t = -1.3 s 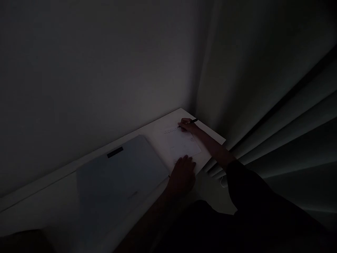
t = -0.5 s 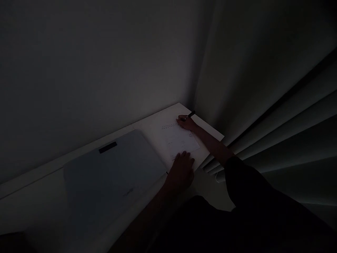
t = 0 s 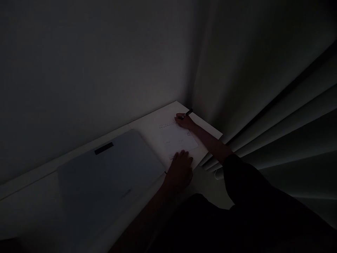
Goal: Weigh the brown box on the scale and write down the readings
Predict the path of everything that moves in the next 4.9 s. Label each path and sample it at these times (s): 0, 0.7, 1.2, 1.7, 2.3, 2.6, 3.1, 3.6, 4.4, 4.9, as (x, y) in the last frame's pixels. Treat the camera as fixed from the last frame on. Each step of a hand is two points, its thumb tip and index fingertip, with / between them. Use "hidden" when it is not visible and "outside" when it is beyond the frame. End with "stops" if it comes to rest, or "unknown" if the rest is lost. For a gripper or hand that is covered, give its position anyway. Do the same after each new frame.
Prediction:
brown cardboard box: outside outside outside outside outside outside hidden hidden (81, 178) (99, 172)
black pen: (185, 115) (186, 119) (180, 128) stops
left hand: (189, 168)/(192, 159) (189, 168)/(192, 159) (189, 169)/(192, 158) (191, 187)/(191, 176) unknown
right hand: (175, 118)/(180, 121) (175, 117)/(179, 118) (180, 122)/(173, 122) (183, 118)/(174, 115) (149, 198)/(148, 203) outside outside outside (120, 155)/(115, 143) (133, 154)/(129, 141)

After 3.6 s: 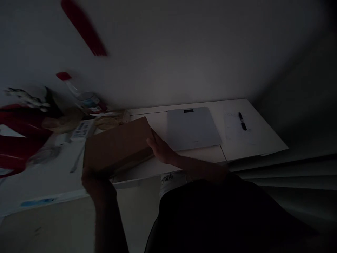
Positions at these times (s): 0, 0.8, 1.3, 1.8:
brown cardboard box: (119, 148) (189, 116) (195, 118) (195, 119)
left hand: (94, 163)/(101, 152) (167, 122)/(168, 117) unknown
right hand: (144, 137)/(146, 125) (214, 113)/(206, 107) (221, 116)/(212, 110) (223, 115)/(213, 110)

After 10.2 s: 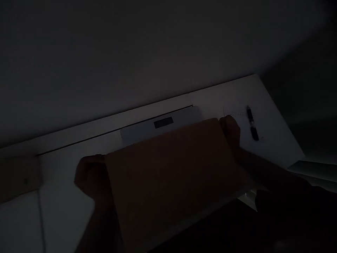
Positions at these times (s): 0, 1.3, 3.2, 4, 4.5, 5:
brown cardboard box: (176, 183) (176, 183) (42, 225) (43, 208) stops
black pen: (252, 123) (252, 123) (252, 123) (252, 123) (250, 126) (253, 110)
left hand: (105, 167)/(106, 162) (105, 160)/(107, 160) outside unknown
right hand: (227, 118)/(221, 130) (232, 120)/(220, 127) outside/(18, 236) outside/(87, 225) (249, 122)/(251, 114) (264, 107)/(258, 106)

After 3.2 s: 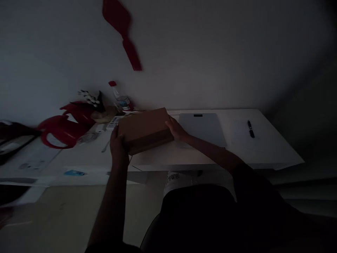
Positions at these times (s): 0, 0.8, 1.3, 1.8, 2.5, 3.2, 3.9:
black pen: (251, 129) (251, 129) (250, 130) (252, 120) (267, 122) stops
right hand: (165, 120)/(160, 115) (172, 126)/(169, 124) (246, 124)/(249, 122) (256, 118)/(252, 117) (258, 117)/(254, 121) (252, 120)/(254, 124) (253, 119)/(255, 124)

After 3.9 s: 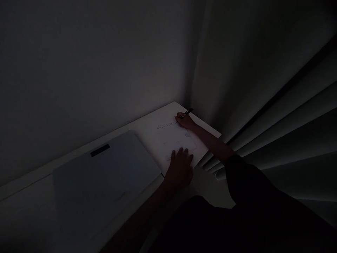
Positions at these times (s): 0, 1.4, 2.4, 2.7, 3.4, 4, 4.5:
black pen: (185, 115) (177, 130) (174, 133) stops
right hand: (175, 116)/(179, 120) (177, 123)/(172, 124) (170, 125)/(163, 124) outside outside outside (11, 234)/(36, 192)

